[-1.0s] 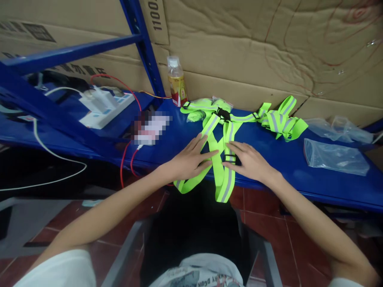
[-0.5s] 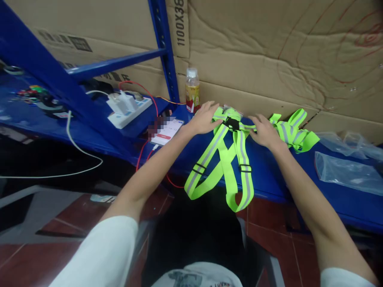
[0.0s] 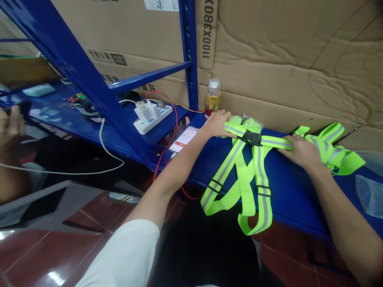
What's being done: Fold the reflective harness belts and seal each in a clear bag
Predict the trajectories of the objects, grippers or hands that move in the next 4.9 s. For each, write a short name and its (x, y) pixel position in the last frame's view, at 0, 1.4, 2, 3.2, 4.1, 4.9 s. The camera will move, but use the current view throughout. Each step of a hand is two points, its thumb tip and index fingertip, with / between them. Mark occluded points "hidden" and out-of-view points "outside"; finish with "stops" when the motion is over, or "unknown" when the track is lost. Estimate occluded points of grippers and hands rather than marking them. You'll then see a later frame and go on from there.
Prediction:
neon green reflective harness belt: (247, 163) (255, 157) (247, 150) (245, 159) (249, 171) (249, 170)
left hand: (235, 138)/(229, 122) (226, 126)/(221, 118) (218, 96)/(211, 104) (243, 116)/(238, 92) (255, 158)/(267, 144) (246, 162)/(251, 149)
right hand: (279, 148)/(281, 141) (314, 140)/(321, 142) (317, 137)/(316, 133) (299, 135)/(329, 113) (271, 146)/(270, 131) (264, 159)/(271, 156)

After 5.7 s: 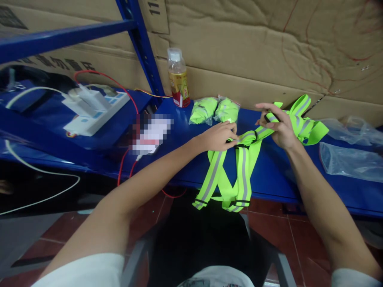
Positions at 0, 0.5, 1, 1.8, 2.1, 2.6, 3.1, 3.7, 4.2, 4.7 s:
left hand: (237, 142)/(240, 142) (235, 140)/(238, 138) (241, 136)/(236, 134) (237, 136)/(226, 131) (234, 135)/(224, 130) (232, 132)/(231, 122) (231, 131)/(233, 128) (230, 129)/(233, 126) (232, 126)/(234, 122) (228, 131)/(228, 128)
right hand: (262, 121)/(254, 109) (239, 142)/(237, 116) (235, 143)/(234, 114) (233, 147)/(232, 127) (233, 145)/(237, 128) (232, 142)/(244, 132) (234, 141)/(243, 137) (240, 132)/(249, 136) (240, 130)/(247, 124) (238, 134)/(242, 133)

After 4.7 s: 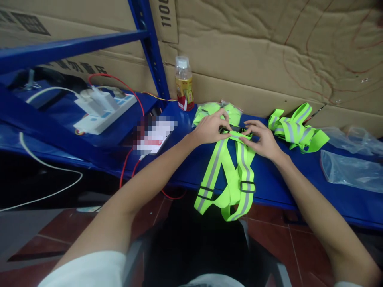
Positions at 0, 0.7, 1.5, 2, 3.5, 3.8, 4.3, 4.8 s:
left hand: (230, 135)/(230, 132) (231, 141)/(228, 136) (232, 135)/(235, 128) (226, 140)/(233, 135) (228, 141)/(230, 133) (229, 140)/(228, 134) (226, 143)/(227, 132) (230, 142)/(233, 133)
right hand: (240, 139)/(243, 137) (239, 141)/(246, 141) (241, 139)/(246, 132) (239, 144)/(248, 142) (239, 148)/(237, 134) (239, 149)/(239, 134) (241, 148)/(239, 134) (245, 146)/(247, 142)

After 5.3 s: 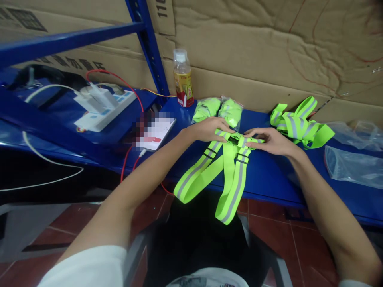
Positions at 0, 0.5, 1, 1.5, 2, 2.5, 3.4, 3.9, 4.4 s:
neon green reflective harness belt: (230, 151) (232, 145) (233, 144) (233, 141) (235, 139) (236, 141) (239, 135) (243, 141) (237, 139)
left hand: (226, 142)/(234, 135) (222, 139)/(229, 124) (225, 139)/(229, 131) (222, 141)/(222, 131) (221, 138)/(223, 131) (224, 141)/(224, 131) (229, 140)/(228, 125) (226, 145)/(232, 134) (228, 150)/(234, 127)
right hand: (246, 145)/(244, 142) (239, 144)/(241, 130) (240, 142)/(242, 141) (241, 145)/(245, 139) (241, 145)/(251, 142) (244, 143)/(243, 135) (242, 146)/(250, 139) (245, 149)/(246, 148) (240, 155)/(240, 139)

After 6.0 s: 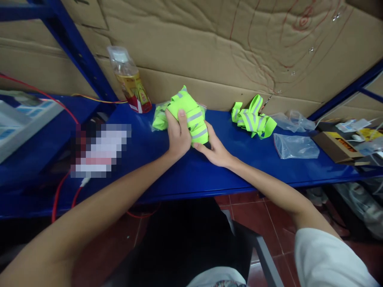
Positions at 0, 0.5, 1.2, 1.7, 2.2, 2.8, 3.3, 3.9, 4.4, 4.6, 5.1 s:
neon green reflective harness belt: (189, 116) (197, 120) (206, 131) (187, 117) (199, 145) (194, 141) (194, 145) (191, 140) (196, 132) (203, 132) (207, 130)
clear plastic zip bag: (296, 147) (296, 147) (283, 73) (209, 112) (208, 114) (205, 112) (200, 111) (206, 108) (215, 88) (224, 91) (227, 95)
left hand: (181, 110)/(181, 108) (195, 112)/(193, 111) (209, 124)/(202, 117) (187, 104)/(180, 105) (209, 136)/(205, 131) (203, 134)/(200, 126) (204, 139)/(203, 127) (200, 128)/(190, 128) (204, 124)/(189, 124) (208, 127)/(193, 126) (208, 132)/(202, 120)
right hand: (193, 143)/(198, 115) (273, 100)/(273, 101) (266, 96)/(273, 79) (211, 128)/(211, 121) (211, 124)/(208, 126) (212, 123)/(207, 121) (210, 128)/(206, 126) (212, 127)/(205, 124) (214, 119)/(220, 110) (211, 123)/(212, 108) (210, 122)/(213, 115)

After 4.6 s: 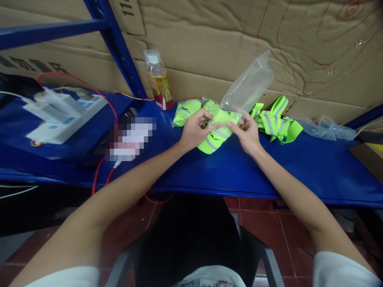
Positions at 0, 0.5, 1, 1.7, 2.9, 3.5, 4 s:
neon green reflective harness belt: (219, 131) (223, 130) (226, 126) (227, 120) (230, 115) (232, 115) (223, 114)
clear plastic zip bag: (245, 91) (248, 95) (236, 96) (237, 102) (252, 95) (242, 106) (224, 116)
left hand: (225, 127)/(210, 124) (224, 132)/(219, 120) (224, 135)/(218, 125) (221, 128)/(211, 116) (224, 123)/(214, 119) (224, 125)/(219, 119) (222, 130)/(213, 109)
right hand: (228, 122)/(231, 108) (227, 122)/(230, 115) (222, 124)/(226, 119) (227, 119)/(226, 118) (230, 117)/(232, 104) (226, 119)/(224, 112) (219, 124)/(220, 130)

